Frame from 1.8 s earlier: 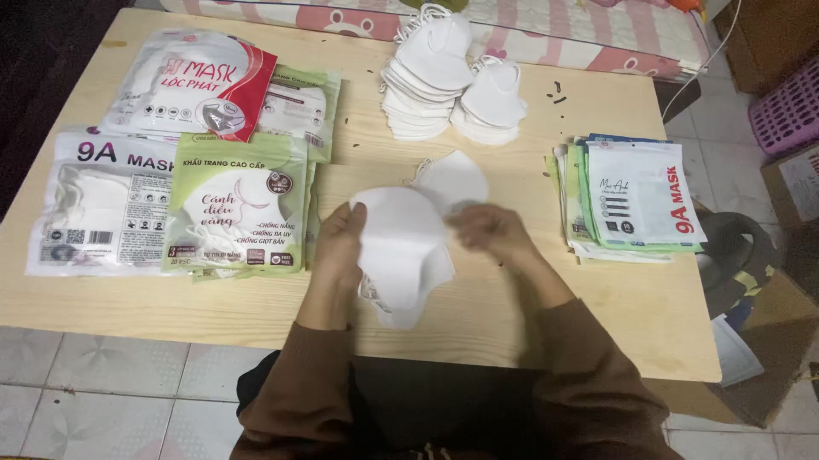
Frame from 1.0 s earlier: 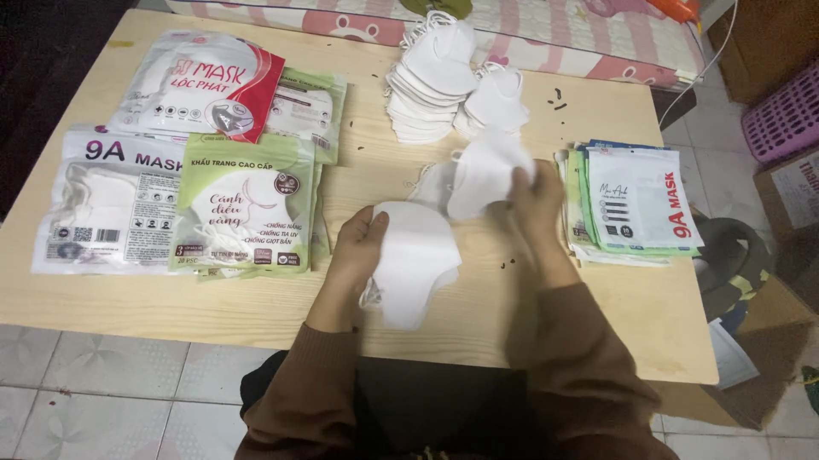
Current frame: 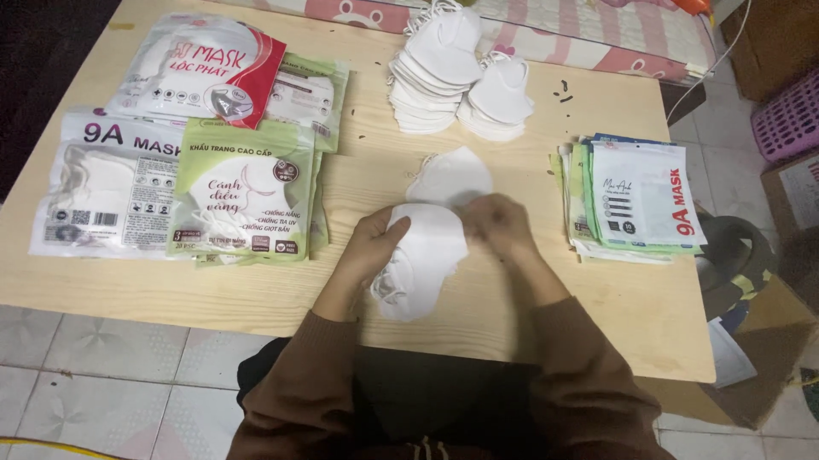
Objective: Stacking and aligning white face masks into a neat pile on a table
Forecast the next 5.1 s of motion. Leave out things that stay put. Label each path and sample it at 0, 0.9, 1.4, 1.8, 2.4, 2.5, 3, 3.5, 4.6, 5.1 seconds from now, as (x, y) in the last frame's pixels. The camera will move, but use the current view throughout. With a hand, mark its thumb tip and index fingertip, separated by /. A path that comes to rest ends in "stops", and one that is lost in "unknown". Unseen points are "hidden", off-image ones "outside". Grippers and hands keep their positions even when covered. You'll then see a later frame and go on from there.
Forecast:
small stack of white face masks: (498, 98) (498, 98) (498, 98) (498, 98) (498, 98) (498, 98) (498, 98) (498, 98) (498, 98) (491, 83)
white face mask: (452, 178) (502, 167) (426, 253) (418, 256) hidden hidden hidden hidden hidden hidden
white face mask: hidden (434, 180) (434, 180) (434, 180) (441, 171) (453, 172) (412, 251) (407, 256) hidden hidden
left hand: (404, 215)/(409, 208) (398, 213)/(401, 204) (401, 208)/(409, 203) (401, 211)/(410, 206) (394, 234)/(415, 231) (395, 236)/(414, 233) (394, 196)/(413, 211) (400, 211)/(407, 218) (400, 227)/(398, 217) (406, 219)/(407, 218)
right hand: (469, 204)/(469, 203) (529, 165)/(530, 164) (447, 230)/(449, 230) (476, 180)/(484, 179) (474, 177)/(482, 169) (484, 172)/(497, 162) (445, 227)/(450, 210) (449, 227)/(452, 224) (471, 192)/(475, 176) (463, 121)/(483, 87)

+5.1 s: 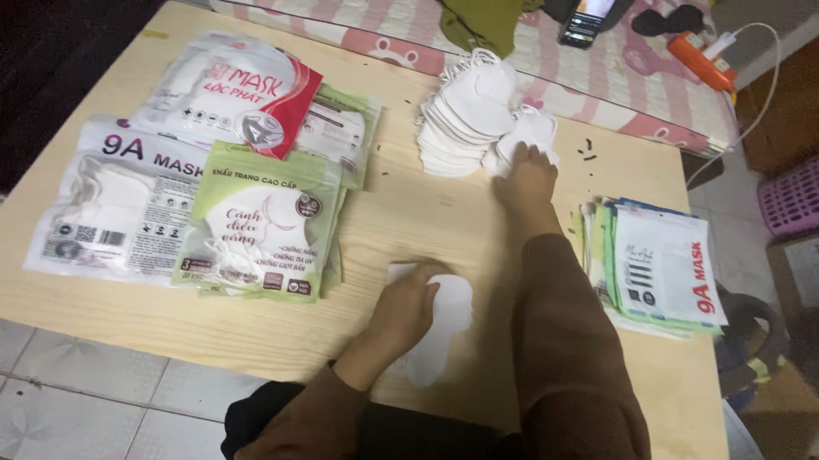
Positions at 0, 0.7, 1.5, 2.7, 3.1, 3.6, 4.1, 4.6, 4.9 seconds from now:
stack of white face masks: (438, 319) (436, 324) (434, 342) (439, 342) (439, 334) (438, 337) (437, 336) (442, 343) (446, 339)
small stack of white face masks: (525, 141) (535, 180) (524, 233) (493, 242) (496, 243) stops
white face mask: hidden hidden hidden (478, 250) (481, 250) (480, 249) (525, 269) (458, 337) (453, 338)
left hand: (436, 282)/(436, 278) (439, 284)/(436, 282) (428, 300)/(428, 287) (435, 295)/(439, 295) (430, 290)/(435, 290) (440, 294)/(440, 292) (435, 285)/(438, 275) (445, 286)/(456, 291) (450, 293)/(456, 296)
right hand: (497, 178)/(520, 147) (507, 201)/(518, 184) (496, 267)/(507, 232) (505, 247)/(518, 238) (509, 256)/(536, 234) (505, 252)/(532, 229) (562, 252)/(565, 245) (469, 297)/(468, 285) (460, 299)/(462, 293)

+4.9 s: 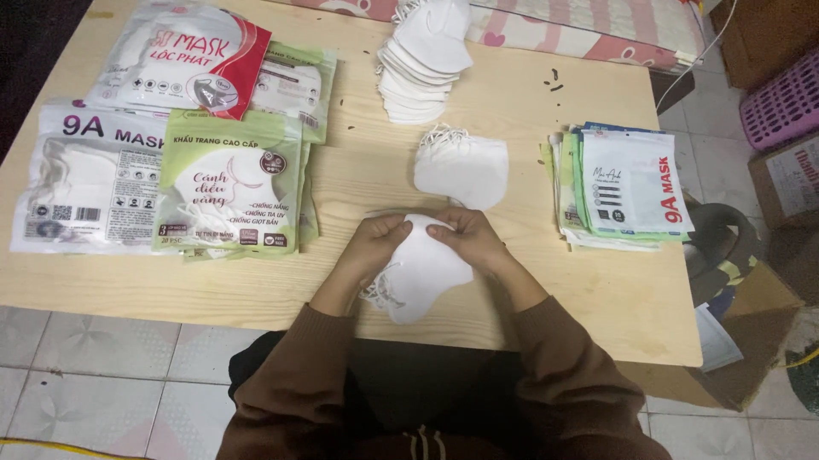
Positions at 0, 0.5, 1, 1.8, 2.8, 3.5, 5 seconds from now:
stack of white face masks: (417, 266) (416, 264) (414, 263) (412, 264) (404, 264) (396, 252) (391, 274)
white face mask: (462, 171) (462, 171) (464, 174) (465, 174) (423, 260) (388, 253) hidden
white face mask: hidden hidden hidden hidden (463, 172) (460, 162) (452, 230)
left hand: (415, 222)/(422, 225) (407, 215)/(415, 216) (403, 216)/(411, 219) (401, 216)/(409, 218) (395, 208)/(405, 209) (392, 206)/(370, 222) (387, 213)/(372, 228)
right hand: (427, 228)/(430, 223) (489, 188)/(517, 169) (497, 188)/(508, 185) (501, 179)/(503, 172) (432, 223)/(427, 212) (467, 178)/(504, 160) (460, 205)/(460, 196)

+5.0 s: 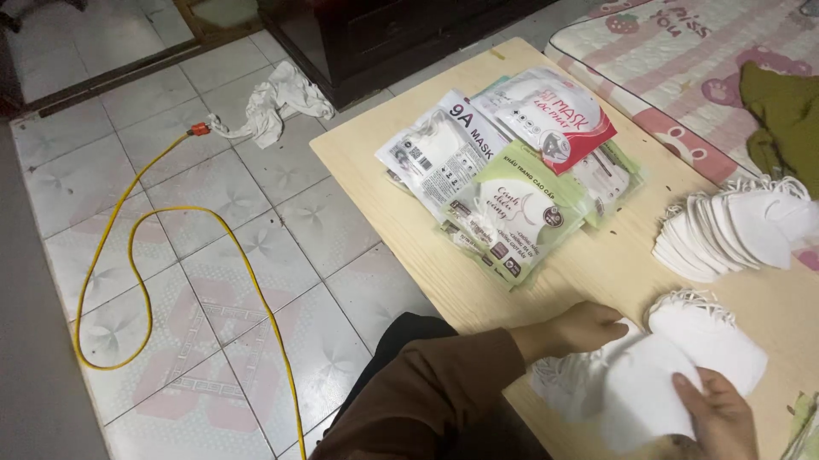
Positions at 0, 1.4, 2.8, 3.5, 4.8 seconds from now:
stack of white face masks: (582, 377) (617, 379) (604, 378) (610, 383) (613, 381)
white face mask: (646, 390) (626, 380) hidden hidden hidden
white face mask: hidden (737, 348) (686, 413) (614, 385) (616, 383)
white face mask: hidden hidden (742, 350) (742, 350) (773, 367)
left hand: (623, 329)/(600, 329) (649, 337)/(650, 338) (645, 335)/(644, 335) (645, 345)/(643, 344) (638, 341)/(640, 336)
right hand: (677, 377)/(682, 369) (750, 373)/(756, 370) (732, 379)/(741, 373) (735, 377)/(733, 371) (808, 400)/outside

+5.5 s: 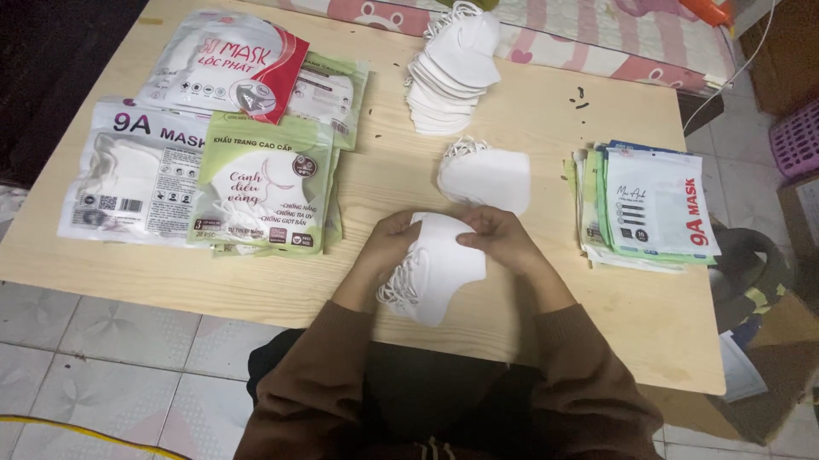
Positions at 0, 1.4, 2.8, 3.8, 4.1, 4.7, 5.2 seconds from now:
stack of white face masks: (425, 271) (428, 276) (431, 274) (425, 273) (430, 273) (442, 273) (431, 275)
white face mask: (488, 179) (445, 271) (436, 276) hidden hidden hidden hidden
white face mask: hidden (486, 181) (485, 182) (431, 271) (431, 276) (446, 273) hidden
left hand: (426, 220)/(430, 215) (438, 230)/(435, 223) (419, 240)/(439, 233) (427, 223)/(426, 232) (428, 231)/(425, 225) (434, 227)/(445, 229) (419, 225)/(427, 230)
right hand: (458, 240)/(460, 221) (458, 230)/(461, 224) (504, 201)/(539, 174) (462, 247)/(457, 239) (502, 196)/(517, 180) (504, 204)/(544, 175) (534, 187)/(537, 184)

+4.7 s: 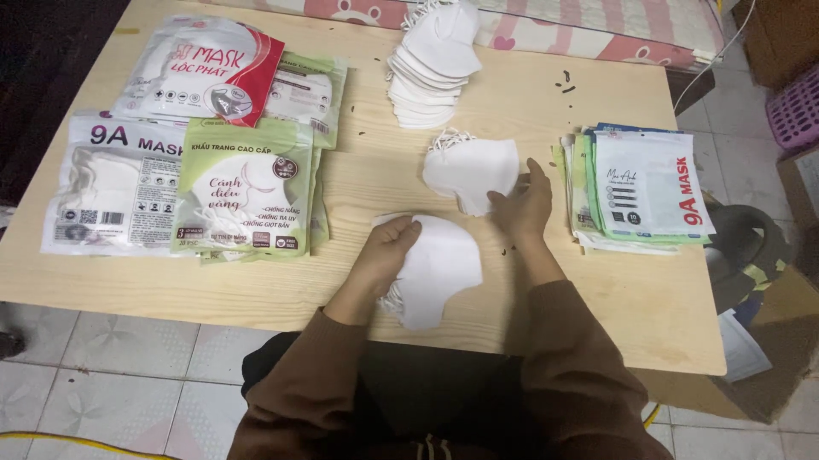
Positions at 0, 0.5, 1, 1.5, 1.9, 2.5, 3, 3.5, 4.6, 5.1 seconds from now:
stack of white face masks: (430, 268) (422, 271) (416, 278) (421, 274) stops
white face mask: (473, 174) (482, 164) (438, 256) (435, 267) (429, 268) (430, 267) hidden hidden hidden hidden
white face mask: hidden hidden (470, 173) (470, 173) (470, 173) (476, 171) (449, 245) (435, 265) (430, 267) hidden
white face mask: hidden hidden hidden hidden hidden hidden (470, 171) (470, 171) (473, 171) (445, 258)
left hand: (419, 223)/(431, 224) (406, 221)/(415, 225) (404, 213)/(416, 211) (416, 217)/(429, 220) (413, 222)/(423, 222) (414, 224)/(425, 225) (403, 217)/(414, 219) (410, 218)/(423, 221) (411, 221)/(422, 226) (404, 214)/(417, 219)
right hand: (491, 195)/(530, 162) (519, 176)/(522, 173) (467, 227)/(467, 217) (459, 238)/(457, 227) (487, 193)/(522, 172) (510, 186)/(516, 190) (474, 213)/(470, 210) (456, 235)/(454, 231) (508, 180)/(515, 178) (466, 222)/(469, 219)

